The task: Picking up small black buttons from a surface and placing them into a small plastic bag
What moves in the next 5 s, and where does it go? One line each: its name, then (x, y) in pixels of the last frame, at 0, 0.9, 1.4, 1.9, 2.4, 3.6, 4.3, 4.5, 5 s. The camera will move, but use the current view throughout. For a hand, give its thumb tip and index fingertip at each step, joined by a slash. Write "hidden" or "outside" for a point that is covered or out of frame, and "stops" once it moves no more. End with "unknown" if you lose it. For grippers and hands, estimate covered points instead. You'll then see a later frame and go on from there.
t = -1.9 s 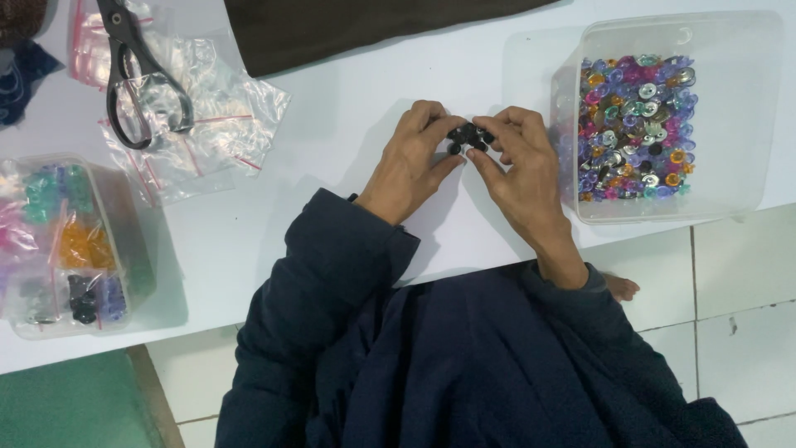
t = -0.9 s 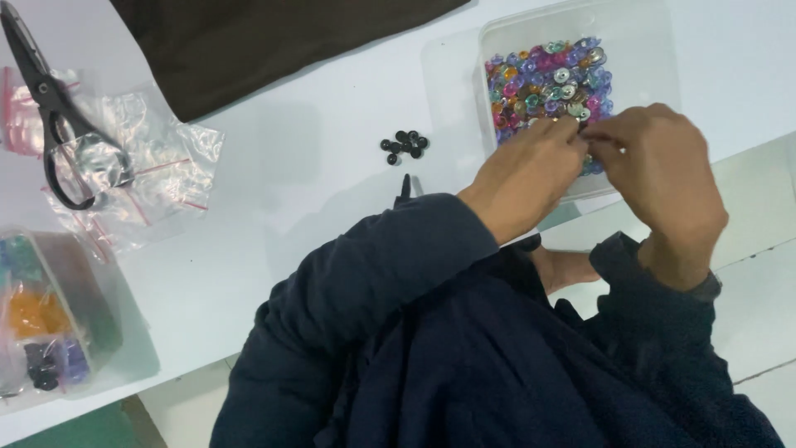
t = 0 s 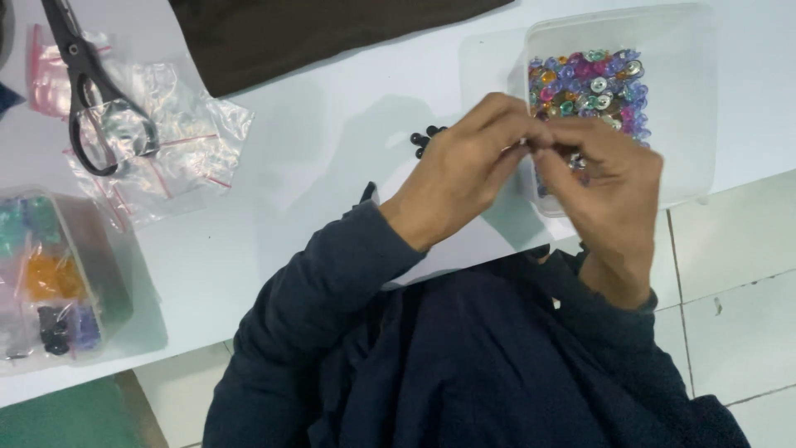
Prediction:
left hand: (530, 148)/(547, 138) (533, 144)/(552, 138) (581, 149)/(584, 153) (569, 155)/(580, 146) (410, 176)/(409, 134) (568, 153)/(548, 147) (535, 137)/(557, 109) (535, 141)/(559, 115) (400, 123)/(425, 104)
right hand: (541, 148)/(531, 128) (595, 119)/(588, 110) (626, 137)/(600, 133) (604, 136)/(605, 102) (448, 157)/(436, 147) (618, 150)/(607, 147) (574, 138)/(545, 137) (560, 139)/(554, 140) (491, 192)/(491, 178)

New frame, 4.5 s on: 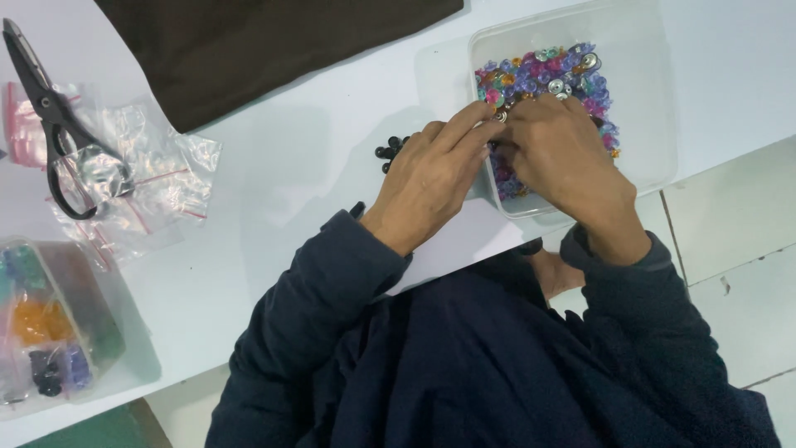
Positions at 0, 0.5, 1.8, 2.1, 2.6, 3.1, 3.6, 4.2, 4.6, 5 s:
bunch of small black buttons: (391, 152) (391, 152) (391, 152) (394, 157) (402, 151) (408, 143) stops
small clear zip bag with red strip: hidden hidden hidden hidden hidden hidden (102, 208) (37, 221) (153, 254) (310, 184)
left hand: (482, 149)/(500, 122) (340, 148)/(360, 128) (360, 190)/(349, 150) (377, 181)/(369, 152) (403, 171)/(386, 140) (361, 180)/(341, 143) (130, 277)/(114, 263) (91, 286)/(86, 265) (131, 254)/(138, 234) (323, 187)/(304, 193)
right hand: (516, 142)/(511, 142) (434, 207)/(432, 193) (430, 169)/(423, 140) (413, 180)/(397, 167) (448, 177)/(436, 169) (344, 182)/(324, 163) (149, 228)/(127, 218) (73, 222)/(70, 219) (204, 267)/(198, 260) (346, 197)/(342, 179)

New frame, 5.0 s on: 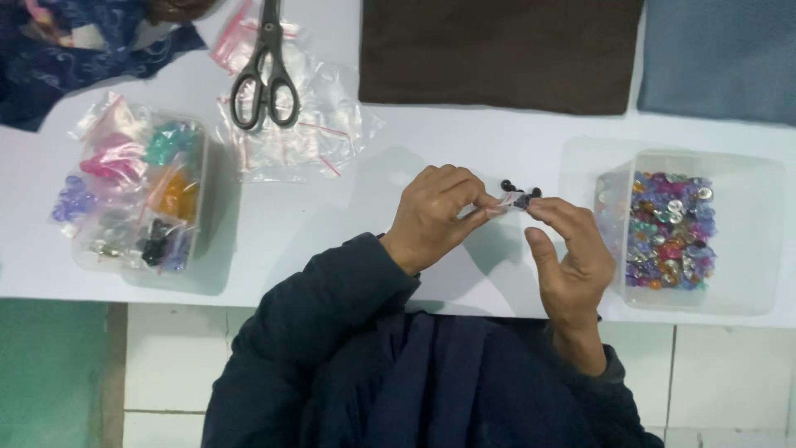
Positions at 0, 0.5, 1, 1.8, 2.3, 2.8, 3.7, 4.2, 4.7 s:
small clear zip bag with red strip: (510, 202) (552, 223) (516, 223) (479, 174) (481, 180) (470, 153) (466, 144) (487, 185) (467, 148)
left hand: (500, 207)/(487, 205) (551, 244)/(560, 194) (516, 258)/(537, 199) (488, 205)/(487, 147) (490, 213)/(491, 156) (498, 185)/(486, 126) (495, 175)/(476, 118) (506, 216)/(500, 162) (499, 174)/(475, 117)
right hand: (530, 224)/(533, 209) (536, 239)/(546, 236) (510, 244)/(511, 243) (503, 185)/(507, 173) (519, 187)/(526, 172) (486, 199)/(495, 189) (503, 185)/(511, 179) (521, 189)/(525, 175) (496, 201)/(499, 191)

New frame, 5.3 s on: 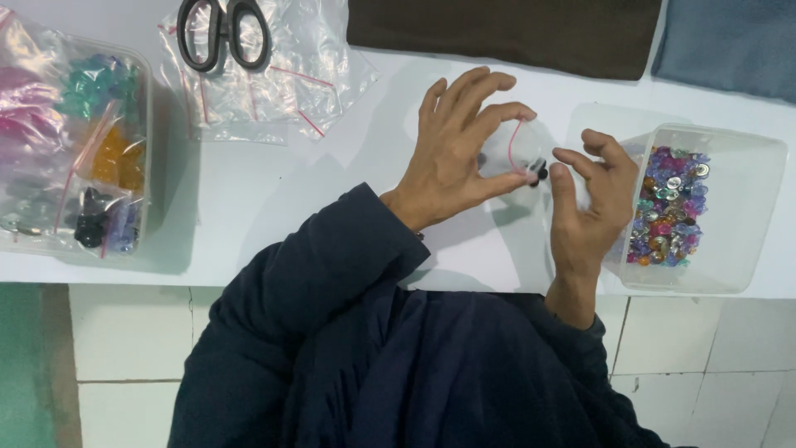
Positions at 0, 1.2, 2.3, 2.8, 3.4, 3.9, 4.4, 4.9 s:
bunch of small black buttons: (537, 172) (527, 174) (483, 162) (484, 162) (486, 161) (487, 160) (488, 159) hidden
small clear zip bag with red strip: (511, 148) (503, 133) (512, 149) (517, 171) (514, 152) (524, 181) (517, 149) (521, 172)
left hand: (537, 177)/(527, 118) (527, 157)/(514, 99) (539, 180)/(528, 121) (537, 200)/(530, 148) (541, 184)/(531, 123) (540, 208)/(538, 157) (538, 179)/(532, 119) (538, 198)/(536, 147)
right hand: (559, 161)/(561, 149) (512, 176)/(523, 162) (547, 162)/(547, 154) (570, 164)/(575, 159) (549, 177)/(549, 162) (581, 174)/(584, 161) (536, 172)/(537, 162) (572, 177)/(575, 160)

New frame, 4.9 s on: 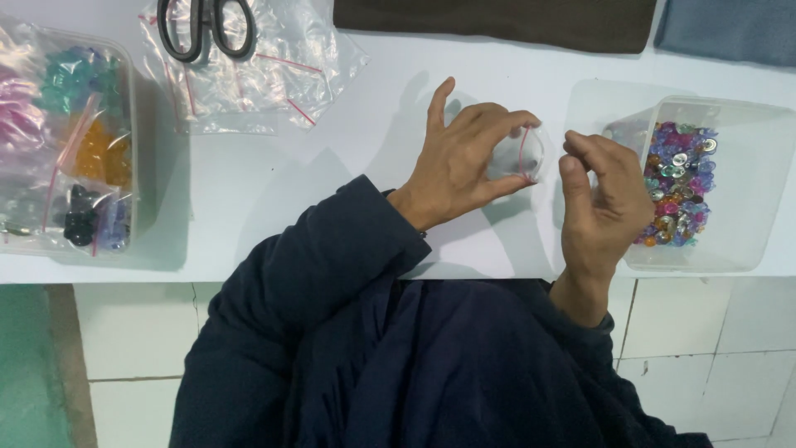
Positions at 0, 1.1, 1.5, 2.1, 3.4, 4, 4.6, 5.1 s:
bunch of small black buttons: hidden hidden hidden (471, 126) (483, 110) (488, 127) stops
small clear zip bag with red strip: (517, 153) (512, 137) (514, 141) (497, 113) (505, 76) (519, 104) stops
left hand: (536, 180)/(532, 126) (533, 164)/(525, 103) (531, 168)/(523, 109) (523, 148)/(506, 66) (505, 126)/(499, 79) (501, 111)/(500, 103) (502, 114)/(497, 100) (508, 126)/(500, 114)
right hand: (570, 156)/(572, 137) (550, 154)/(552, 145) (536, 162)/(538, 153) (512, 120)/(518, 114) (498, 125)/(514, 93) (514, 111)/(522, 98) (510, 115)/(511, 114) (507, 114)/(517, 101)

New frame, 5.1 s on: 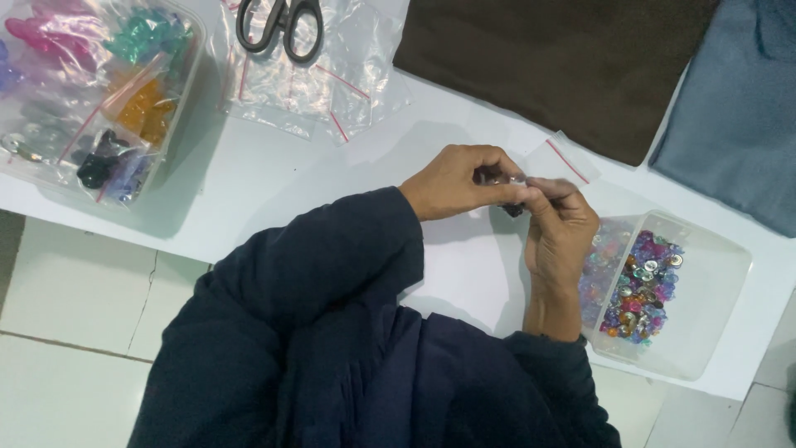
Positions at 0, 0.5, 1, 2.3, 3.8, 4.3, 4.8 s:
bunch of small black buttons: (505, 197) (506, 190) (504, 189) (473, 188) (95, 80) (69, 103) (69, 103)
small clear zip bag with red strip: (537, 174) (536, 174) (529, 176) (498, 157) (102, 74) (70, 92) (70, 92)
left hand: (527, 196)/(520, 183) (524, 191)/(523, 182) (524, 185)/(523, 178) (434, 188)/(439, 181) outside (665, 315)/(685, 294) (628, 259)/(629, 221)
right hand: (524, 185)/(534, 177) (549, 183)/(550, 178) (558, 182)/(560, 181) (470, 202)/(465, 196) (313, 17)/outside (750, 269)/(767, 241) (660, 307)/(685, 257)

